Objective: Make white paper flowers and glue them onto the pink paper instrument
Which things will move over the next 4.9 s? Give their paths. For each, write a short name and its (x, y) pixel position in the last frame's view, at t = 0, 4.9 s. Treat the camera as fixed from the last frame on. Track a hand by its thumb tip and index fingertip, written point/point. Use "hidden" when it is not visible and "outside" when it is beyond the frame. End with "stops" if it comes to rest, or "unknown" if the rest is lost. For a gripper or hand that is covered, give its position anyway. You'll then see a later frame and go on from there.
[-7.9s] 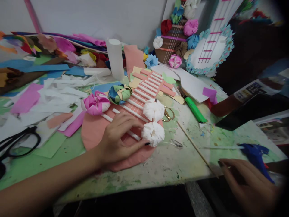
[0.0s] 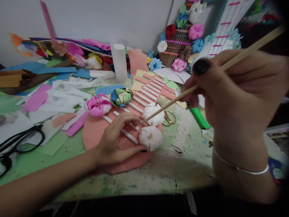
pink paper instrument with flowers: (132, 115) (167, 53)
left hand: (146, 148)/(142, 122) (145, 81)/(147, 82)

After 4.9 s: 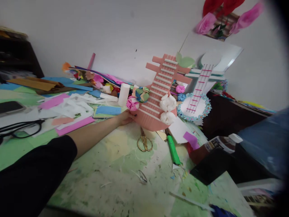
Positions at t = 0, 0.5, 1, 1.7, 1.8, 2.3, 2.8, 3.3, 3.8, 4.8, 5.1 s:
pink paper instrument with flowers: (157, 96) (159, 99) (161, 101) (163, 100) (163, 101) (163, 101) (161, 101) (160, 100) (163, 102) (163, 102) (160, 102)
thin wooden skewer: hidden hidden (238, 125) (186, 108) (189, 109) (196, 108) (201, 108) (194, 108) (191, 106) (177, 108) (203, 107)
left hand: (137, 110)/(139, 111) (137, 119)/(140, 113) (137, 113)/(139, 114) (137, 119)/(140, 114) stops

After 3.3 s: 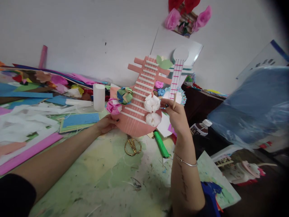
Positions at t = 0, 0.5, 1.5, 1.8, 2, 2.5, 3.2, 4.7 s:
pink paper instrument with flowers: (141, 98) (144, 100) (145, 100) (142, 100) (139, 98) (138, 97) (138, 77) (139, 74)
thin wooden skewer: (174, 103) (171, 102) (159, 106) (182, 101) (172, 105) (155, 106) (182, 102) (190, 103)
left hand: (120, 122)/(122, 115) (120, 124)/(122, 116) (120, 124)/(123, 116) (120, 122)/(122, 114) (120, 120)/(121, 112) (119, 119)/(120, 112) (118, 108)/(117, 103) (117, 108)/(116, 102)
right hand: (166, 109)/(159, 102) (163, 107)/(160, 97) (160, 110)/(151, 103) (169, 103)/(166, 100) (160, 108)/(163, 106) (147, 112)/(157, 105) (158, 106)/(167, 89) (178, 96)/(178, 100)

